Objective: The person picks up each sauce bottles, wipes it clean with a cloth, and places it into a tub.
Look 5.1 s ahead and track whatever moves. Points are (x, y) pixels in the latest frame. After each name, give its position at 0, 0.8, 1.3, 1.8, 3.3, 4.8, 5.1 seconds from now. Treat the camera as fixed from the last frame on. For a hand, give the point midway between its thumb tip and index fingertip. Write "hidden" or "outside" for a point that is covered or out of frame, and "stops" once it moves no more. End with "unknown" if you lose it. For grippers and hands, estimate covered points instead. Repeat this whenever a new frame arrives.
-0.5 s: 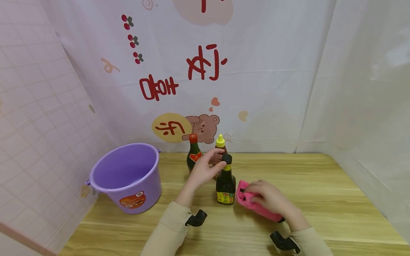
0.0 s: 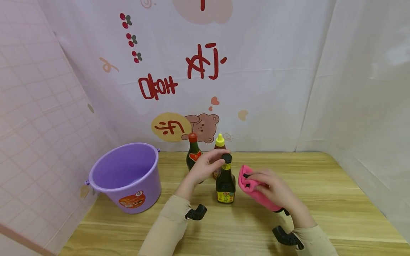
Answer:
pink cloth: (255, 191) (245, 180) (244, 190) (246, 197) (253, 188) (248, 200) (248, 203)
right hand: (251, 186) (240, 172) (239, 183) (241, 191) (248, 181) (242, 194) (243, 198)

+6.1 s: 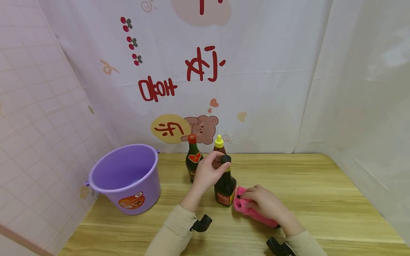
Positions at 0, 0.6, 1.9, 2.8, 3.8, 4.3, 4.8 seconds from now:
dark sauce bottle with black cap: (225, 185) (225, 185) (212, 181) (162, 152) (125, 155) (120, 166) (119, 171)
pink cloth: (250, 209) (268, 194) (282, 188) (283, 188) (282, 188) (281, 190) (279, 192)
left hand: (228, 161) (229, 161) (213, 156) (152, 119) (109, 128) (105, 142) (106, 152)
right hand: (245, 205) (264, 189) (279, 179) (281, 179) (279, 180) (278, 181) (275, 183)

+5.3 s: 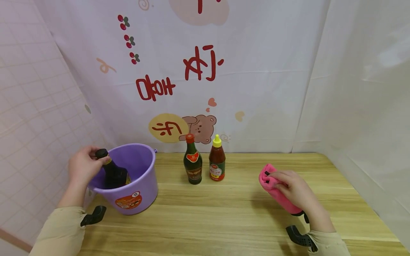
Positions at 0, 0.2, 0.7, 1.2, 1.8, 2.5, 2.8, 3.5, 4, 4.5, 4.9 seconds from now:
left hand: (103, 155) (104, 157) (107, 160) (108, 159) (110, 153) (134, 145) (147, 148) (178, 154) (187, 143) (189, 137) (192, 137)

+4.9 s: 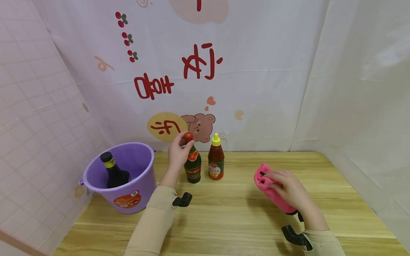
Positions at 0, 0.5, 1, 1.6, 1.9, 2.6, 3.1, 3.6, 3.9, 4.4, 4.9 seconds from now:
green bottle with red cap: (192, 161) (193, 163) (199, 171) (214, 179) (218, 181) stops
pink cloth: (271, 191) (269, 190) (263, 191) (253, 189) (249, 186) (239, 177) (239, 182) (243, 193) (244, 198) (241, 205) (240, 207)
left hand: (191, 136) (193, 139) (201, 146) (217, 155) (222, 156) stops
right hand: (267, 184) (266, 184) (260, 184) (249, 184) (246, 181) (235, 170) (235, 175) (238, 187) (238, 192) (235, 200) (233, 204)

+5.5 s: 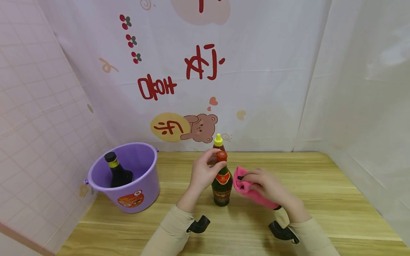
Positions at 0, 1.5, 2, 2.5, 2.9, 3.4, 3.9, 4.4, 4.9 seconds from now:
pink cloth: (250, 191) (246, 193) (246, 202) (243, 207) (245, 207) (253, 201) (255, 194) (250, 176) (240, 171)
right hand: (244, 187) (240, 188) (239, 196) (236, 203) (238, 204) (247, 197) (250, 188) (245, 170) (236, 165)

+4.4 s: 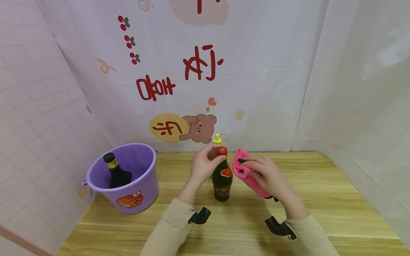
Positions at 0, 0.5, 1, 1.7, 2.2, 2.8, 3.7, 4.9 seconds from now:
pink cloth: (248, 176) (239, 172) (243, 185) (244, 198) (242, 204) (250, 188) (240, 178) (243, 201)
right hand: (243, 170) (235, 166) (238, 179) (238, 193) (235, 199) (245, 183) (235, 174) (237, 194)

